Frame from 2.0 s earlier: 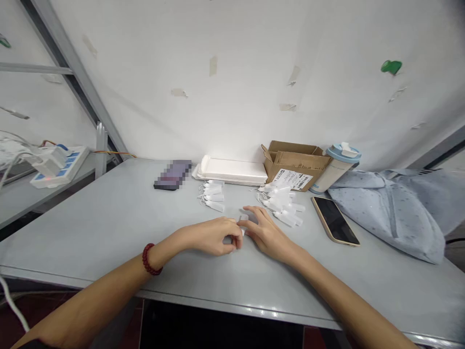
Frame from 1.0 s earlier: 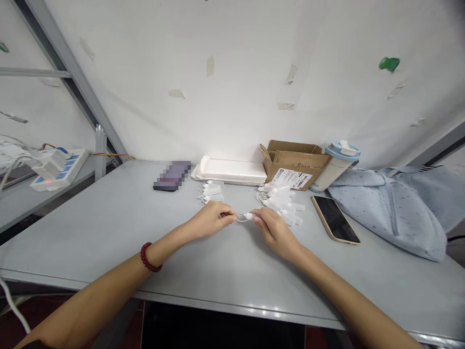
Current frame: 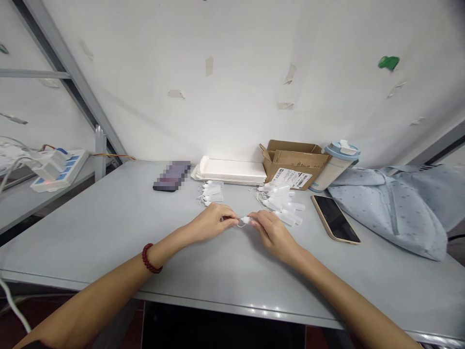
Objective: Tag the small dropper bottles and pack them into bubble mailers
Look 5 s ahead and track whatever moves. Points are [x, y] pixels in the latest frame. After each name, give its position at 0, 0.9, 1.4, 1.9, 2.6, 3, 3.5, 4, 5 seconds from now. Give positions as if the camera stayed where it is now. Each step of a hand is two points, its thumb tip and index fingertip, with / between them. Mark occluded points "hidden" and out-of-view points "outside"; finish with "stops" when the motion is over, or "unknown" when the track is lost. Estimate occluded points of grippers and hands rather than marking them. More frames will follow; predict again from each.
small translucent dropper bottle with white cap: [248, 220] [244, 227] [247, 221] [246, 226] [245, 224] [247, 222] [248, 226] [247, 225] [218, 186]
left hand: [239, 220]/[240, 226] [236, 225]/[236, 234] [238, 222]/[238, 224] [237, 226]/[239, 234] [236, 227]/[239, 231] [236, 222]/[237, 225] [236, 227]/[238, 233] [236, 226]/[239, 231] [204, 184]/[206, 188]
right hand: [253, 223]/[247, 221] [248, 229]/[246, 232] [251, 223]/[248, 223] [250, 227]/[246, 227] [248, 227]/[244, 225] [250, 224]/[247, 223] [251, 227]/[246, 228] [250, 226]/[246, 228] [284, 196]/[277, 185]

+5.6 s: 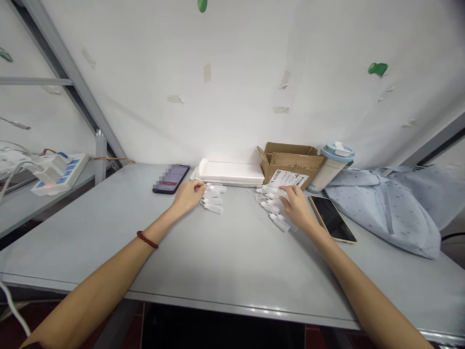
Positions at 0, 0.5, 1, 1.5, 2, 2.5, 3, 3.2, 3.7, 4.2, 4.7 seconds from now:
small translucent dropper bottle with white cap: [283, 194] [281, 195] [255, 210] [254, 213] [254, 213] [254, 213] [254, 213] [254, 215] [253, 215] [252, 218] [251, 222]
left hand: [205, 186]/[206, 190] [213, 189]/[216, 189] [239, 222]/[241, 217] [237, 218]/[238, 222] [237, 217]/[237, 222] [238, 217]/[237, 223] [239, 217]/[237, 223] [240, 218]/[238, 223] [241, 218]/[240, 223] [238, 220]/[238, 224] [237, 225]/[239, 229]
right hand: [282, 197]/[277, 189] [280, 194]/[276, 191] [263, 207]/[260, 208] [262, 209]/[259, 212] [262, 210]/[259, 212] [262, 210]/[259, 214] [262, 210]/[259, 214] [262, 210]/[258, 215] [262, 210]/[258, 216] [261, 213]/[257, 219] [257, 217]/[255, 222]

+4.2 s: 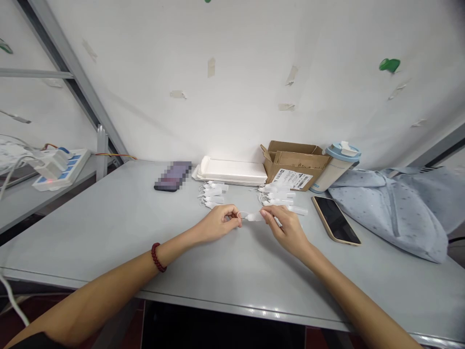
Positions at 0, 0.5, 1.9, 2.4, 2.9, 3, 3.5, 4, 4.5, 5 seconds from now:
small translucent dropper bottle with white cap: [255, 217] [254, 222] [254, 219] [253, 221] [252, 221] [252, 221] [257, 216] [253, 217] [225, 187] [220, 187]
left hand: [240, 220]/[241, 223] [240, 224]/[241, 228] [243, 220]/[240, 226] [243, 222]/[241, 228] [244, 223]/[242, 229] [244, 224]/[242, 230] [246, 225]/[246, 221] [243, 218]/[241, 222] [214, 185]/[211, 190] [206, 195]/[200, 203]
right hand: [264, 213]/[260, 218] [260, 217]/[258, 222] [260, 213]/[263, 227] [259, 213]/[261, 228] [259, 214]/[259, 227] [259, 214]/[259, 226] [264, 208]/[268, 224] [260, 212]/[258, 222] [265, 210]/[263, 208] [269, 211]/[268, 203]

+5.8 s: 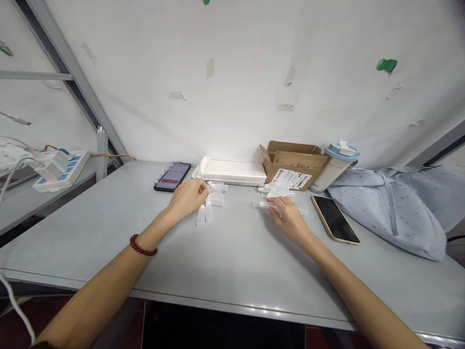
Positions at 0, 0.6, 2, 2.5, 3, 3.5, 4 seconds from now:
small translucent dropper bottle with white cap: [267, 205] [257, 212] [256, 215] stops
left hand: [206, 191]/[205, 196] [235, 214]/[236, 211] [240, 219]/[240, 225] [240, 215]/[238, 222] [243, 218]/[240, 224] stops
right hand: [269, 207]/[266, 203] [261, 210]/[258, 213] [262, 209]/[260, 220] [262, 209]/[258, 220] [261, 210]/[258, 223] stops

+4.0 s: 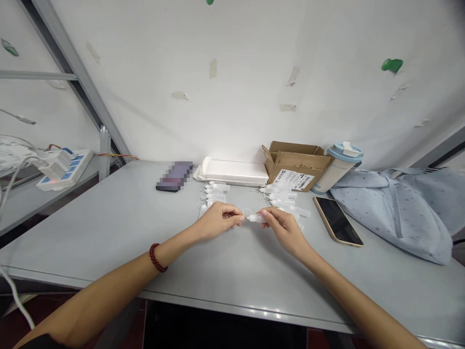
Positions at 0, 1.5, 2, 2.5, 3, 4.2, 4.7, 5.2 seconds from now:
small translucent dropper bottle with white cap: [256, 218] [255, 221] [254, 221] [255, 219] [255, 222] [249, 214] [226, 194] [224, 198]
left hand: [245, 219]/[243, 225] [248, 220]/[244, 227] [246, 220]/[243, 227] [243, 219]/[243, 224] [243, 223]/[242, 228] [235, 208]/[237, 213] [214, 194]/[214, 200] [211, 191]/[211, 188]
right hand: [263, 211]/[261, 225] [262, 214]/[258, 227] [260, 216]/[255, 227] [262, 213]/[257, 225] [260, 216]/[254, 225] [257, 218]/[255, 218] [260, 220]/[257, 212] [268, 215]/[264, 208]

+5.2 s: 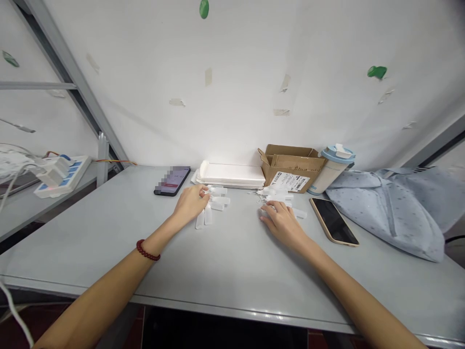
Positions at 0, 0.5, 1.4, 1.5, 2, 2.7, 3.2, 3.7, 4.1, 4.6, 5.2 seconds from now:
small translucent dropper bottle with white cap: [221, 201] [228, 207] stops
small translucent dropper bottle with white cap: hidden [271, 211] [264, 220] [261, 222] [257, 222] [253, 228] stops
left hand: [208, 194]/[209, 191] [214, 196]/[216, 194] [235, 212]/[237, 208] [240, 216]/[242, 210] [241, 217]/[237, 224] [245, 225]/[247, 230] [245, 226]/[247, 231] stops
right hand: [265, 217]/[261, 210] [271, 216]/[269, 211] [261, 220]/[259, 224] [260, 219]/[257, 227] [257, 219]/[253, 228] [253, 225]/[245, 229] [253, 225]/[246, 229] stops

